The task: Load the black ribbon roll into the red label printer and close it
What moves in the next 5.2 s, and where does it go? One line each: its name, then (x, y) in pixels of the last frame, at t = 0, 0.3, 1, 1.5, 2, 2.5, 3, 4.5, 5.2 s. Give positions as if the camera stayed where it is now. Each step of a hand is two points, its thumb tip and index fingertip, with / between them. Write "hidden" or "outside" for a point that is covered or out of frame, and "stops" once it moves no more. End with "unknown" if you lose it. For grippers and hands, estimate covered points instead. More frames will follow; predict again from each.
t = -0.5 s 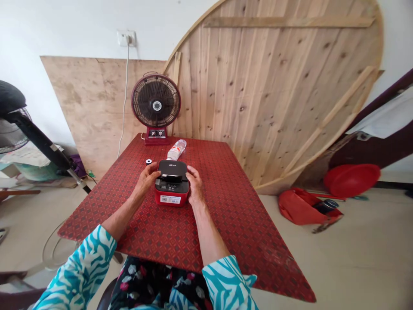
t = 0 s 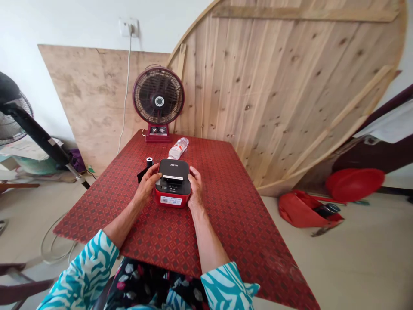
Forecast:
black ribbon roll: (150, 163) (150, 163) (150, 163) (150, 163) (150, 163) (150, 163) hidden (174, 167) hidden
black ribbon roll: hidden hidden (173, 178) (173, 178) (165, 171) (156, 162) (147, 154) (139, 165) (139, 165)
left hand: (162, 174)/(159, 164) (158, 183)/(162, 166) (158, 182)/(162, 165) (162, 177)/(167, 167) (174, 177)/(177, 176) (173, 178)/(176, 179) (147, 156)/(149, 146) (175, 173)/(175, 166) (174, 177)/(174, 175)

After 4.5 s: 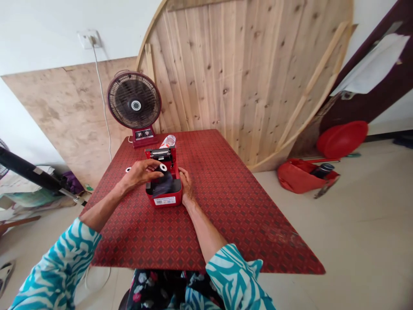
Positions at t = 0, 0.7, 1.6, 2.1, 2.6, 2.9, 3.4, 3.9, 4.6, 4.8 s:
left hand: (163, 174)/(163, 168) (166, 179)/(166, 176) (161, 189)/(164, 189) (161, 202)/(164, 195) (159, 201)/(162, 193) (149, 175)/(149, 169) (152, 177)/(149, 168) unknown

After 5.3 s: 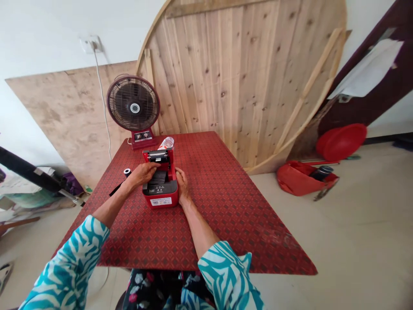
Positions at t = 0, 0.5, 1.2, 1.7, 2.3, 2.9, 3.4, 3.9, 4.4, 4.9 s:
black ribbon roll: (159, 176) hidden hidden (163, 174) (137, 166) stops
black ribbon roll: (128, 173) (128, 173) (128, 173) (128, 173) (128, 173) (128, 173) (128, 170) (160, 175) (161, 179) (162, 179)
left hand: (155, 169)/(161, 167) (161, 171)/(163, 172) (162, 180)/(163, 182) (158, 177)/(163, 172) (136, 168)/(137, 165) (128, 178)/(131, 172) (128, 175)/(125, 168) (160, 178)/(161, 172) (161, 176)/(163, 174) (159, 183)/(161, 184)

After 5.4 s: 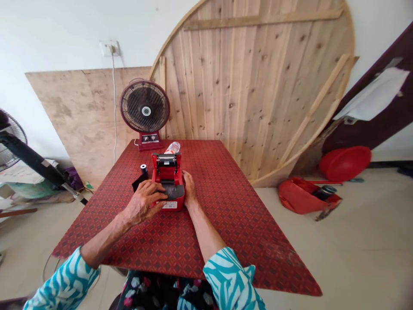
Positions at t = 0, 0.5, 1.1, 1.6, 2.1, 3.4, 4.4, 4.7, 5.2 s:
black ribbon roll: (167, 183) hidden hidden hidden hidden (167, 184) (159, 167) (129, 166) (133, 173)
left hand: (165, 201)/(168, 198) (165, 206)/(168, 200) (156, 177)/(154, 169) (156, 179)/(154, 171) (154, 188)/(156, 172) (159, 179)/(167, 176) (156, 171)/(159, 164) (132, 168)/(130, 163) (140, 171)/(141, 165)
right hand: (185, 173)/(181, 170) (181, 163)/(178, 165) (180, 173)/(181, 168) (181, 174)/(182, 168) (183, 178)/(180, 174) stops

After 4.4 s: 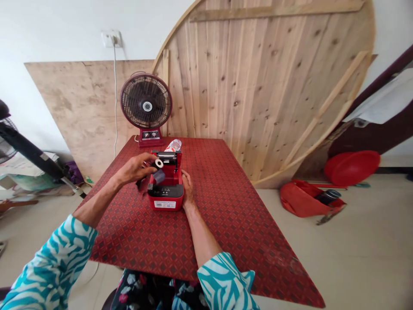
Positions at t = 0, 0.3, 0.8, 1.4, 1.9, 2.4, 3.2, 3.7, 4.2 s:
black ribbon roll: (142, 168) (142, 168) (142, 168) (139, 161) (165, 174) (166, 176) (167, 181) (166, 182) hidden
black ribbon roll: (157, 164) (127, 163) (132, 169) stops
left hand: (155, 169)/(159, 162) (130, 165)/(129, 159) (139, 168)/(140, 161) (140, 164)/(139, 159) (167, 178)/(169, 174) (170, 180)/(170, 181) (163, 188)/(166, 188) (161, 200)/(165, 198) (160, 205)/(165, 200)
right hand: (183, 175)/(180, 171) (184, 175)/(181, 171) (185, 175)/(181, 171) (183, 174)/(180, 171) (183, 174)/(179, 170) (183, 174)/(180, 169) (183, 174)/(180, 170) (185, 171)/(183, 167) (183, 166)/(179, 169)

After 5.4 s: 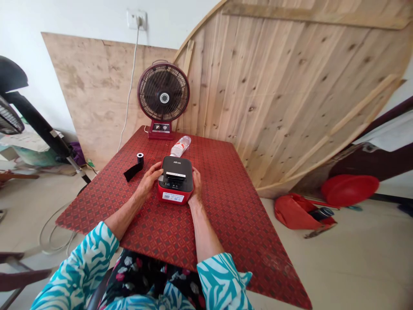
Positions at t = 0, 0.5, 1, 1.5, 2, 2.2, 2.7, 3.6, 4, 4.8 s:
black ribbon roll: hidden hidden (175, 177) (175, 174) (176, 172) (176, 171) (157, 148) (154, 154) stops
black ribbon roll: (140, 158) (140, 158) (140, 158) (140, 158) (140, 158) (140, 158) (140, 158) (140, 158) (141, 159) (174, 171)
left hand: (163, 170)/(164, 162) (161, 177)/(164, 163) (161, 177)/(163, 163) (176, 170)/(181, 171) (176, 176)/(178, 177) (176, 173)/(180, 170) (158, 152)/(160, 143) (140, 157)/(141, 151) (143, 161)/(142, 156) (175, 173)/(179, 170)

